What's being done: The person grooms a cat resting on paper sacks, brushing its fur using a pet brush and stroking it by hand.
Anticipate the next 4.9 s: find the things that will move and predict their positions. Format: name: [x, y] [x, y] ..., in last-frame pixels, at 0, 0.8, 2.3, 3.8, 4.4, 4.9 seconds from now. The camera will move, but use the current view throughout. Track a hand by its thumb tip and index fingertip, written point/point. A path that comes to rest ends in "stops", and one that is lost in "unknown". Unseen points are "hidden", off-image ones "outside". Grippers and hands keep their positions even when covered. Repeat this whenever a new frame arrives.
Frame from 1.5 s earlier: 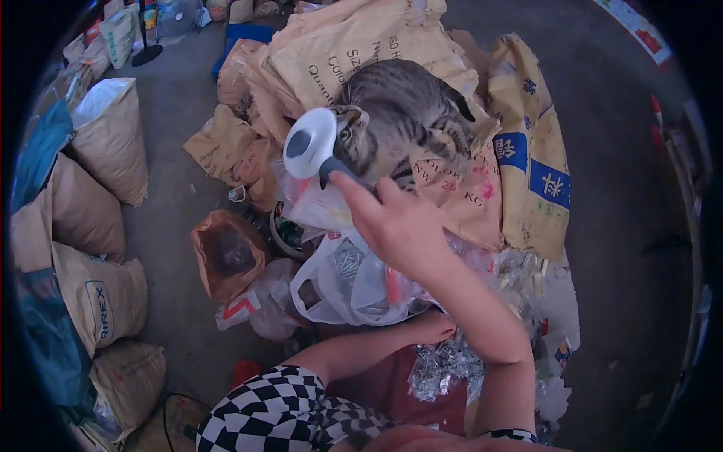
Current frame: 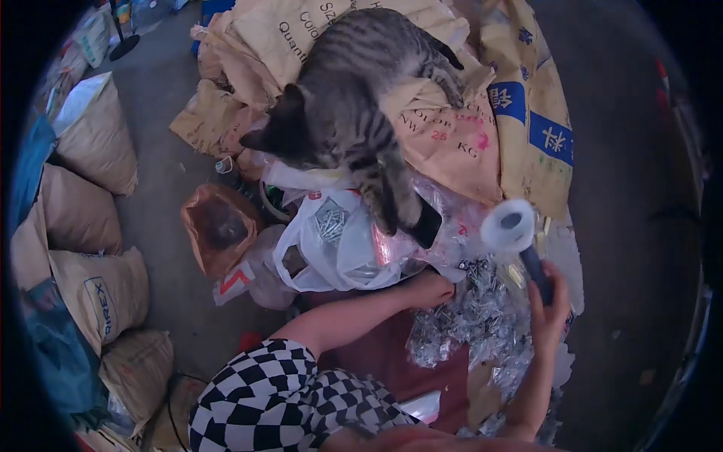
white and grey pet brush: [520, 240] [433, 32] [333, 140] [475, 240] [452, 41] [359, 38]
right hand: [530, 286]/[545, 267] [450, 84]/[456, 50] [396, 180]/[351, 162] [514, 280]/[508, 247] [482, 114]/[492, 71] [392, 82]/[380, 50]

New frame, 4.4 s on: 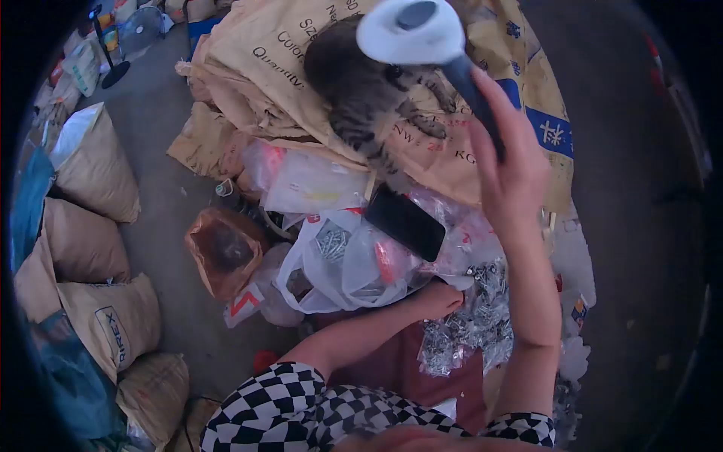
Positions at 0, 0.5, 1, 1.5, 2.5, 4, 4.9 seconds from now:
white and grey pet brush: [435, 50] [339, 55] [297, 38] outside [387, 24] [532, 340] [499, 328]
left hand: [458, 305]/[456, 303] [458, 303]/[454, 304] [458, 302]/[454, 303] [460, 302]/[456, 303] [460, 303]/[456, 302] [446, 318]/[446, 313] [404, 354]/[413, 344]
right hand: [474, 126]/[480, 79] [378, 98]/[361, 66] [307, 54]/[302, 43] [301, 2]/outside [420, 49]/[409, 25] [531, 373]/[525, 373] [507, 358]/[495, 348]

